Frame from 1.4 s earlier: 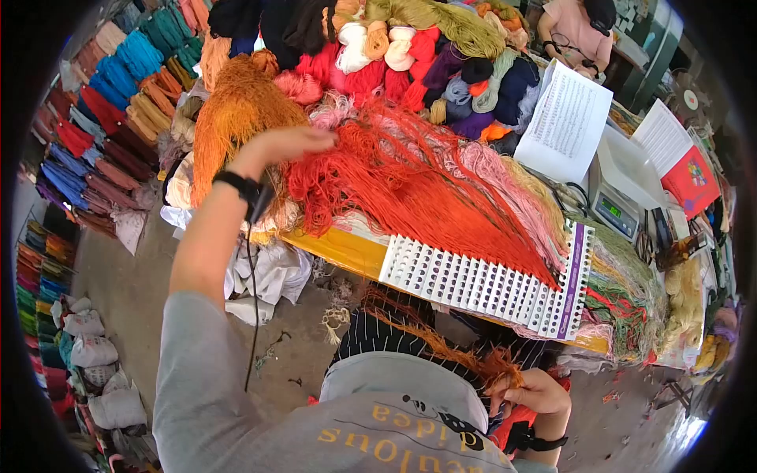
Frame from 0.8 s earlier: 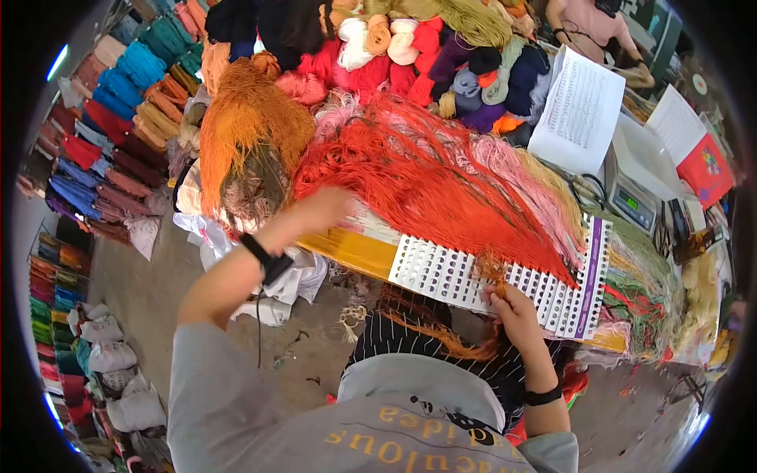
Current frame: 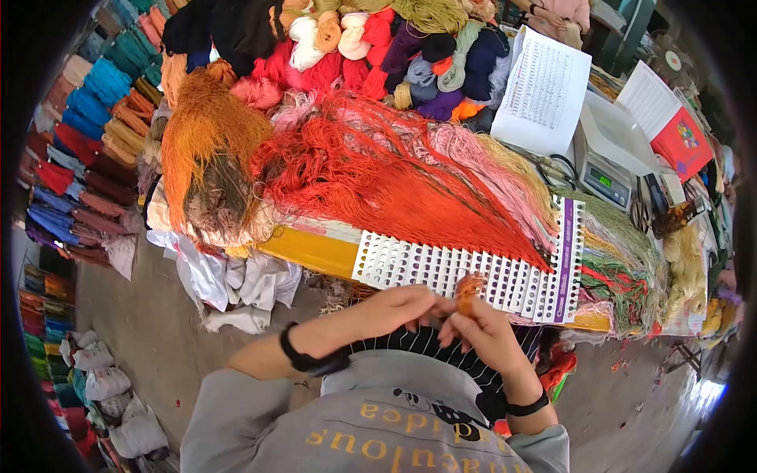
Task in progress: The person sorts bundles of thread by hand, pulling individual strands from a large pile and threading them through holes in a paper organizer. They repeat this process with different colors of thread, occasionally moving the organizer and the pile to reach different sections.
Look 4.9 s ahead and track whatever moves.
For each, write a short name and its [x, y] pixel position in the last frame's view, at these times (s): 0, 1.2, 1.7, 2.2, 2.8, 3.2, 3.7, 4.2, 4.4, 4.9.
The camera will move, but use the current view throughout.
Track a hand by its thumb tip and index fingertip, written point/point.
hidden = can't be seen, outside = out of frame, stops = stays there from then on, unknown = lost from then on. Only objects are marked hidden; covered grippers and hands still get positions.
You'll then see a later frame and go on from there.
small orange-brown thread bundle: [467, 296] [466, 286] [470, 297] [472, 290] [471, 294] [475, 294] [434, 317] [404, 301] [398, 304] [422, 323]
left hand: [431, 298]/[441, 310] [458, 302]/[466, 280] [452, 307]/[458, 274] [460, 317]/[465, 284] [459, 314]/[464, 281] [458, 313]/[467, 282] [375, 269]/[378, 247] [260, 229]/[261, 213] [245, 239]/[248, 225] [256, 285]/[259, 278]
right hand: [459, 315]/[447, 306] [487, 316]/[477, 312] [496, 311]/[483, 313] [476, 318]/[476, 312] [473, 322]/[470, 320] [485, 318]/[480, 319] [478, 334]/[467, 339] [516, 324]/[504, 341] [538, 320]/[524, 344] [573, 317]/[559, 333]

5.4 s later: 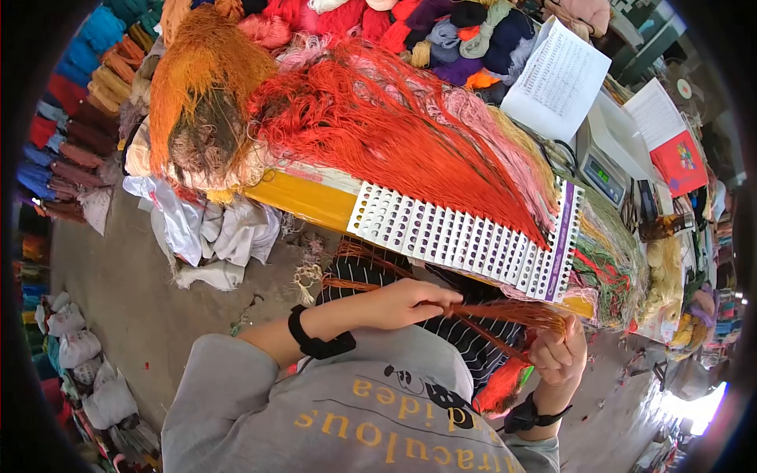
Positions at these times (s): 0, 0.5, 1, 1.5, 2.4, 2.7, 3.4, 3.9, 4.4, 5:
small orange-brown thread bundle: [497, 311] [487, 303] [458, 272] [455, 286] [458, 293] [458, 296] [453, 286] [419, 283] [278, 218] [234, 241]
left hand: [437, 311]/[458, 298] [443, 299]/[450, 297] [395, 220]/[407, 228] [402, 262]/[406, 272] [446, 302]/[464, 304] [443, 314]/[457, 307] [430, 311]/[443, 295] [412, 292]/[419, 294] [247, 220]/[259, 225] [202, 231]/[194, 240]
right hand: [577, 314]/[556, 339] [572, 304]/[560, 319] [531, 306]/[518, 328] [540, 296]/[527, 303] [468, 302]/[478, 289] [481, 295]/[487, 290] [463, 304]/[466, 296] [518, 278]/[513, 280] [658, 233]/[655, 231] [645, 216]/[640, 208]

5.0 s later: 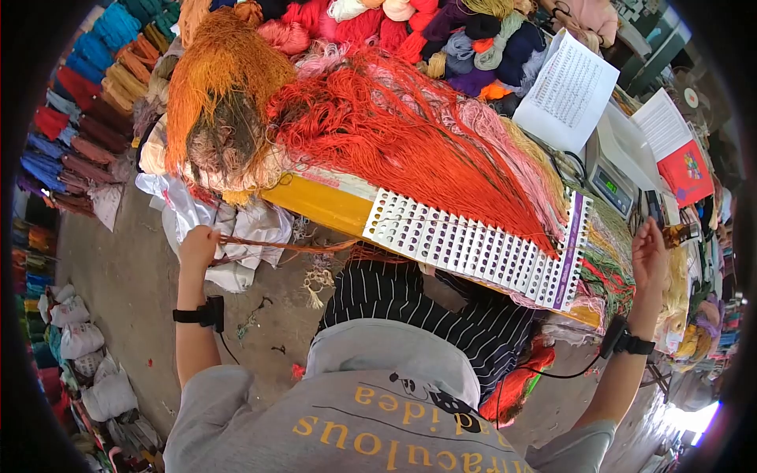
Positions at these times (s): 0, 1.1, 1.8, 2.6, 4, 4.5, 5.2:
small orange-brown thread bundle: [248, 242] [180, 199] [105, 229] [141, 239] [296, 197] [262, 174] [365, 203]
left hand: [217, 231]/[208, 240] [144, 210]/[164, 194] [58, 201]/[75, 170] [85, 193]/[102, 157] [316, 133]/[330, 134] [257, 97]/[265, 104] [376, 147]/[416, 163]
right hand: [652, 225]/[647, 218] [576, 225]/[576, 229] [677, 242]/[674, 239] [624, 184]/[617, 175] [391, 195]/[392, 200] [394, 189]/[394, 203] [385, 184]/[381, 187]

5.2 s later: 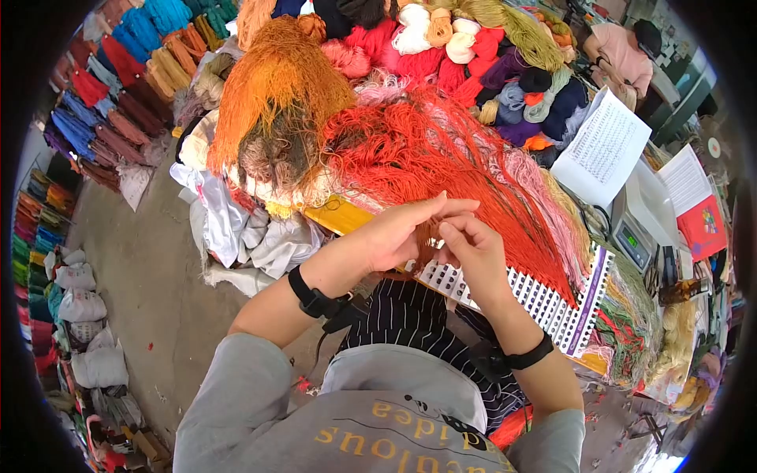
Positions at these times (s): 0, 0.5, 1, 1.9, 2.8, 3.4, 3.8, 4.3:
small orange-brown thread bundle: [422, 242] [340, 223] [321, 232] [349, 247] [388, 265] [399, 260] [367, 234] [315, 176]
left hand: [441, 193]/[472, 211] [334, 170]/[362, 177] [322, 176]/[349, 187] [370, 204]/[380, 215] [415, 231]/[423, 241] [435, 237]/[436, 242] [404, 177]/[418, 182] [316, 106]/[323, 109]
right hand: [443, 227]/[437, 229] [620, 213]/[614, 204] [651, 238]/[644, 236] [648, 240]/[645, 244] [449, 245]/[447, 247] [446, 236]/[446, 242] stops

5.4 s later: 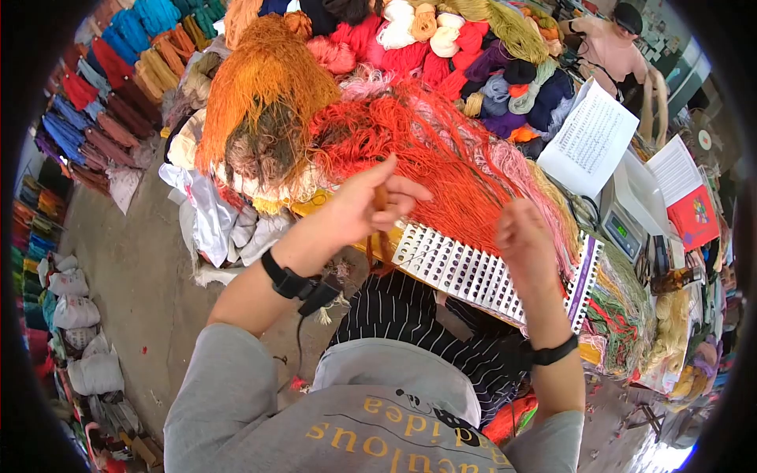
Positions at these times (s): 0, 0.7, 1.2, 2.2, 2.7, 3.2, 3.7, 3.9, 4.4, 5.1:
small orange-brown thread bundle: [378, 231] [318, 236] [485, 232] [314, 232] [383, 227] [386, 251] [396, 250] [365, 240] [348, 220] [350, 218]
white perforated thread organizer cards: [487, 279] [487, 279] [487, 279] [487, 279] [487, 279] [487, 279] [487, 279] [487, 279] [497, 279] [507, 282]
left hand: [387, 156]/[419, 185] [344, 174]/[362, 184] [523, 252]/[536, 248] [325, 186]/[341, 188] [403, 184]/[414, 189] [412, 224]/[420, 233] [432, 231]/[432, 237] [401, 199]/[408, 203] [355, 157]/[373, 156] [358, 159]/[374, 157]
right hand: [520, 205]/[513, 208] [655, 270]/[649, 265] [603, 232]/[590, 231] [671, 294]/[671, 289] [514, 246]/[510, 240] [443, 236]/[442, 239] [442, 231]/[442, 237] [453, 231]/[452, 235] [591, 259]/[586, 258] [579, 305]/[587, 286]

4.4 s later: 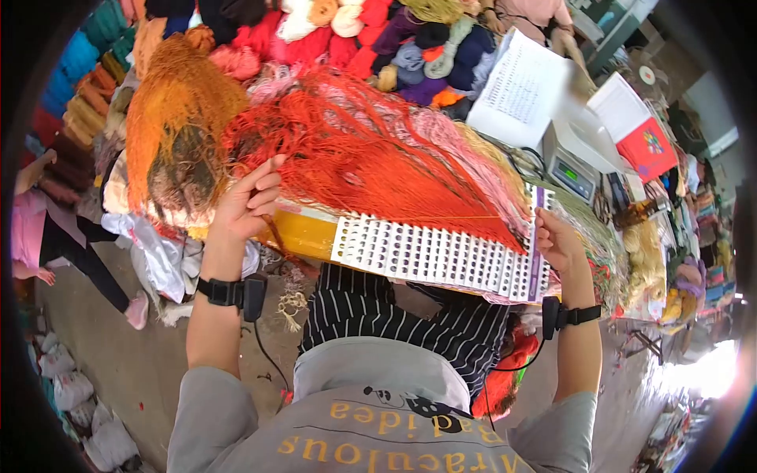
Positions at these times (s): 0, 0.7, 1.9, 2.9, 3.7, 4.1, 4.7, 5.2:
small orange-brown thread bundle: [272, 231] [276, 227] [343, 210] [234, 198] [221, 191] [385, 244] [360, 231] [318, 219]
white perforated thread organizer cards: [440, 257] [451, 257] [442, 256] [448, 251] [459, 261] stops
left hand: [265, 164]/[283, 158] [270, 164]/[286, 158] [372, 226]/[372, 220] [218, 131]/[225, 121] [243, 83]/[289, 101] [417, 196]/[446, 214] [370, 162]/[418, 198] [314, 124]/[371, 156]
right hand: [542, 211]/[537, 211] [540, 260]/[544, 239] [520, 266]/[525, 243] [444, 280]/[440, 261] [444, 275]/[439, 258] [404, 244]/[396, 238] [441, 218]/[406, 238] [437, 252]/[427, 256]

